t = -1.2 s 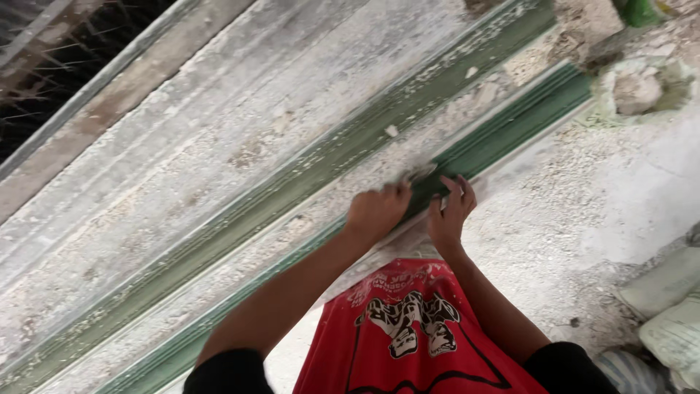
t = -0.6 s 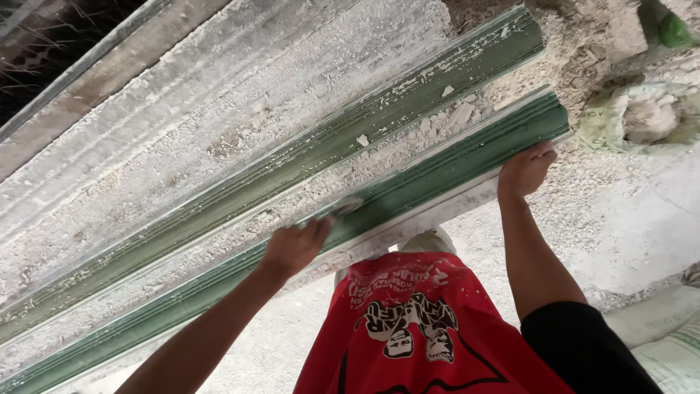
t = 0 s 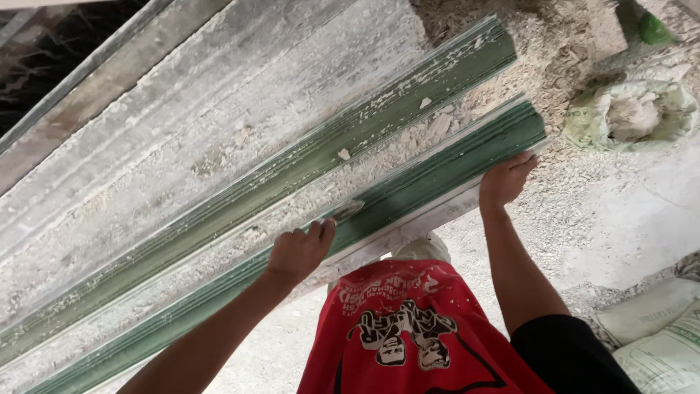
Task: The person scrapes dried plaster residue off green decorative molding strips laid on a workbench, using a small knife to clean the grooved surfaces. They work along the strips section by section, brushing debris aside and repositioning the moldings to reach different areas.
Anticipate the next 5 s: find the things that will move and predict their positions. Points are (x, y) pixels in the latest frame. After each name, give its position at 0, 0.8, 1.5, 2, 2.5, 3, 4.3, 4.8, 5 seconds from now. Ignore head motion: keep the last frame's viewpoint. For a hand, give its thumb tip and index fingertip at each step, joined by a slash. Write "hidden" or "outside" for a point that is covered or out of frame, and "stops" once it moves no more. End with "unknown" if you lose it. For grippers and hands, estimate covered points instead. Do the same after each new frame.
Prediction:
small scraping knife: (341, 212) (519, 113) (460, 127) (445, 139) (393, 188) (269, 329) (98, 393) (28, 365) (38, 361)
left hand: (327, 232)/(339, 211) (512, 134)/(511, 113) (460, 144)/(459, 132) (436, 156)/(430, 145) (388, 208)/(382, 192) (282, 338)/(287, 330) outside (33, 381)/(14, 372) (39, 370)/(33, 361)
right hand: (531, 148)/(536, 145) (527, 149)/(524, 151) (525, 151)/(522, 154) (524, 154)/(525, 155) (514, 148)/(536, 134) (330, 176)/(328, 181) outside/(99, 388) (37, 369)/(29, 359) (39, 372)/(40, 354)

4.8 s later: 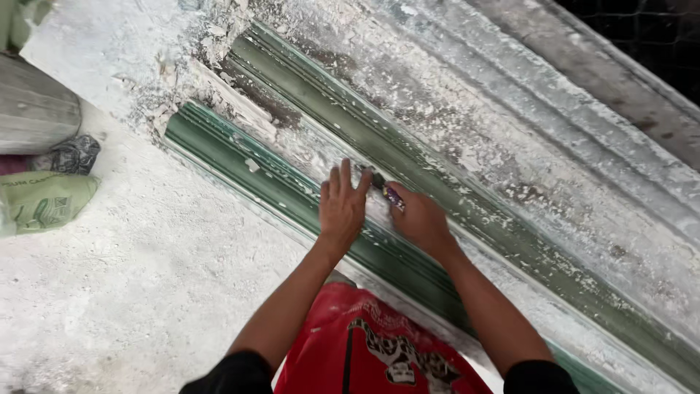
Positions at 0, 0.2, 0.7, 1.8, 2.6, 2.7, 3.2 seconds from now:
small scraping knife: (385, 189) (416, 214) (436, 238) (376, 198) (353, 183) (313, 153) (345, 164)
left hand: (359, 200)/(364, 174) (386, 208)/(390, 192) (394, 219)/(394, 213) (338, 186)/(341, 174) (324, 182)/(335, 162) (297, 169)/(292, 146) (327, 171)/(334, 159)
right hand: (395, 210)/(392, 187) (419, 234)/(418, 208) (426, 241)/(426, 216) (362, 204)/(363, 180) (354, 198)/(357, 178) (320, 188)/(332, 168) (453, 274)/(463, 264)

